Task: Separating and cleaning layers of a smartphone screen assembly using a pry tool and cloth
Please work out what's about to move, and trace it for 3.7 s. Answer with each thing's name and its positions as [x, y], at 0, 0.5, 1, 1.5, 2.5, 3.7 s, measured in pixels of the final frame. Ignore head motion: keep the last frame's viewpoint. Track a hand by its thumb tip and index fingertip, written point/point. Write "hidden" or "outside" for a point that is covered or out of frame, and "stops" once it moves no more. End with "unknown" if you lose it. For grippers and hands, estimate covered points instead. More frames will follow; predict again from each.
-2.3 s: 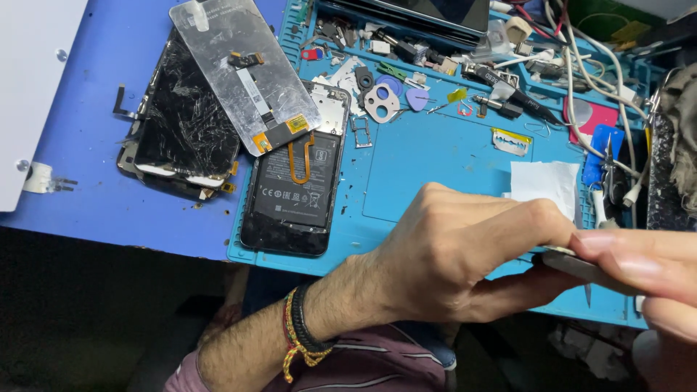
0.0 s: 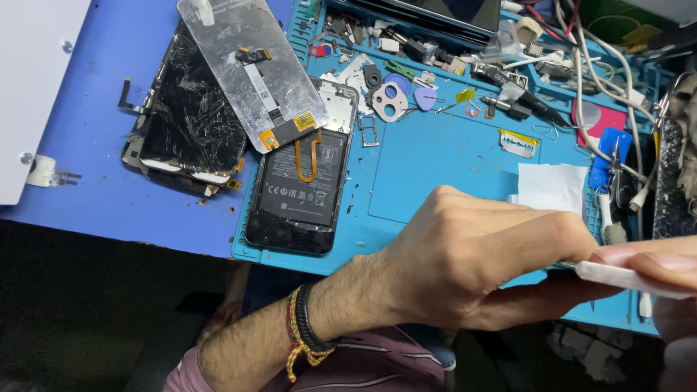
flat metal pry tool: [648, 284] [647, 284] [646, 284] [599, 266] outside [618, 272]
left hand: [599, 288]/[588, 264] [602, 291]/[594, 268] [602, 288]/[591, 264] [617, 283]/[617, 263] [606, 279]/[609, 267] [595, 282]/[600, 260]

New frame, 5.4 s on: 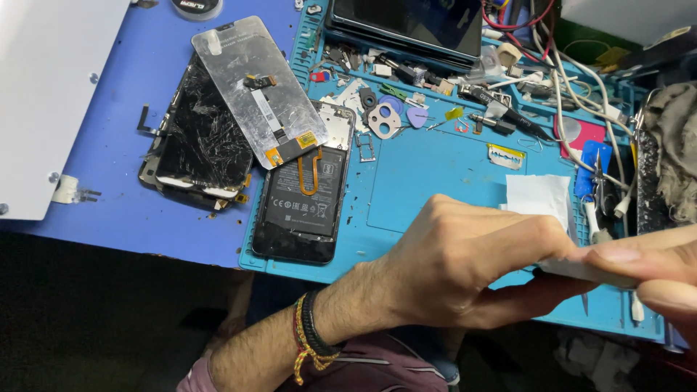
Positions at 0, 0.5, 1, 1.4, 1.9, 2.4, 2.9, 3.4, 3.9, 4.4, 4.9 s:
thin black phone screen panel: [536, 269] [545, 264] [641, 273] [527, 244] [534, 242] [527, 245] [533, 243] [536, 242] [528, 244] stops
flat metal pry tool: hidden hidden outside [662, 300] [606, 299] [557, 313] [576, 304] [576, 304] [563, 310] [590, 300] [553, 315]
left hand: [577, 280]/[576, 265] [580, 280]/[577, 262] [612, 276]/[630, 254] [586, 247]/[567, 263] [591, 253]/[571, 256] [598, 268]/[572, 261] [598, 263]/[578, 261] [604, 261]/[574, 263] [598, 258]/[567, 265] [589, 253]/[566, 266] [594, 252]/[569, 264]

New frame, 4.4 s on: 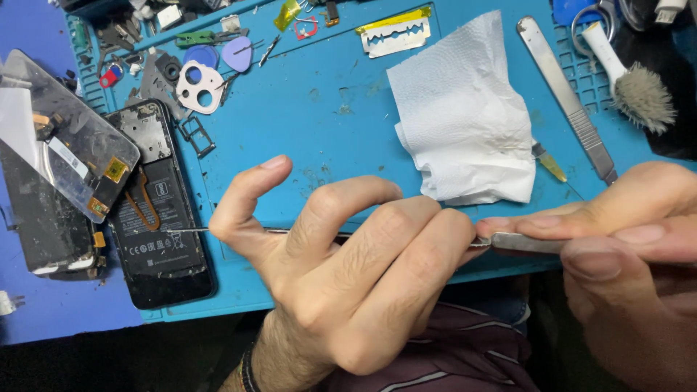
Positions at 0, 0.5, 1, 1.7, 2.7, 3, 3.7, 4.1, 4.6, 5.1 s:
thin black phone screen panel: [342, 235] [342, 228] [330, 223] [333, 219] [328, 233] [323, 238] [323, 238] [324, 238] [308, 257] [267, 241]
flat metal pry tool: [577, 248] [579, 248] [596, 231] [590, 232] [585, 245] [580, 254] [579, 251] [579, 252] [591, 249] [589, 248]
left hand: [455, 215]/[451, 235] [462, 212]/[460, 228] [464, 214]/[453, 220] [459, 204]/[453, 217] [457, 227]/[447, 230] [444, 239]/[445, 235] [424, 226]/[443, 237] [438, 231]/[444, 240] [396, 270]/[381, 237] [349, 241]/[367, 241]
right hand: [592, 236]/[564, 233] [522, 236]/[509, 228] [500, 242]/[490, 234] [503, 227]/[490, 218] [566, 237]/[528, 215] [578, 242]/[530, 237] [574, 252]/[529, 230] [583, 248]/[528, 231] [600, 234]/[555, 232] [645, 248]/[582, 229]

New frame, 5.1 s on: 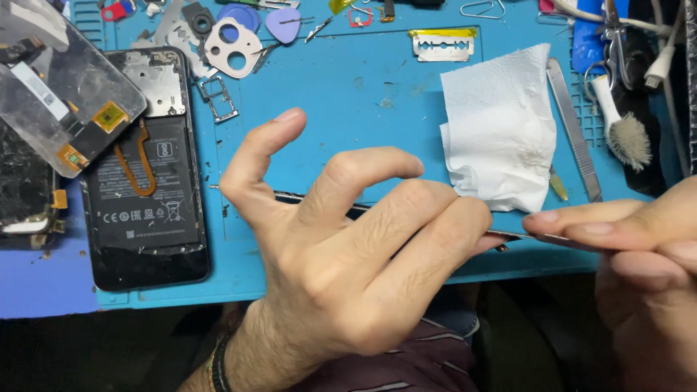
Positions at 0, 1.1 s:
flat metal pry tool: [610, 252] [652, 246]
left hand: [494, 208]/[464, 219] [482, 224]/[457, 228]
right hand: [661, 251]/[602, 236] [619, 217]/[609, 250]

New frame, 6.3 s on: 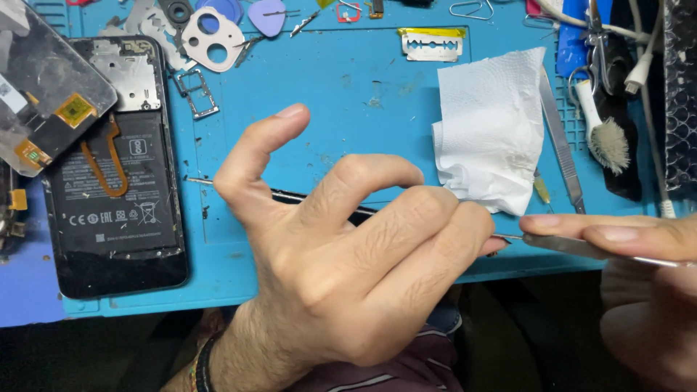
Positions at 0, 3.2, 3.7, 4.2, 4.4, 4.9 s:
thin black phone screen panel: [360, 213] [351, 221] [360, 219] [351, 222] [348, 238] [327, 232]
left hand: [473, 199]/[463, 228] [448, 216]/[461, 229] [472, 217]/[464, 231] [492, 237]/[458, 228] [469, 248]/[425, 235] [422, 218]/[397, 233]

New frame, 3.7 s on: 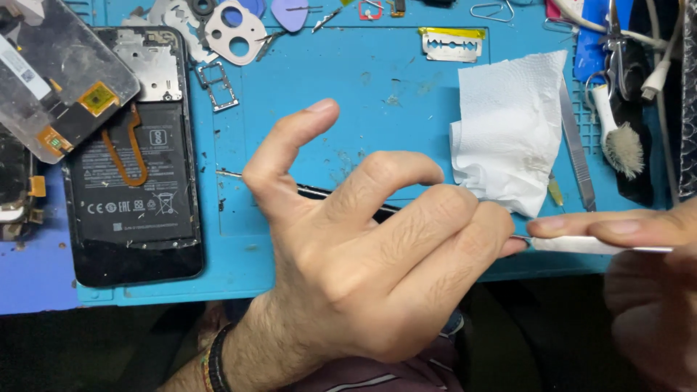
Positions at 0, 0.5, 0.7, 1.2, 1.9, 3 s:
thin black phone screen panel: [382, 212] [374, 215] [371, 231] [349, 224] [331, 217] [342, 218]
flat metal pry tool: hidden [622, 249] [618, 251] [610, 244] [590, 243] [607, 247]
left hand: [500, 211]/[485, 227] [522, 231]/[480, 223] [497, 242]/[447, 229] [448, 212]/[419, 227] [392, 172]/[410, 219] [412, 171]/[411, 215]

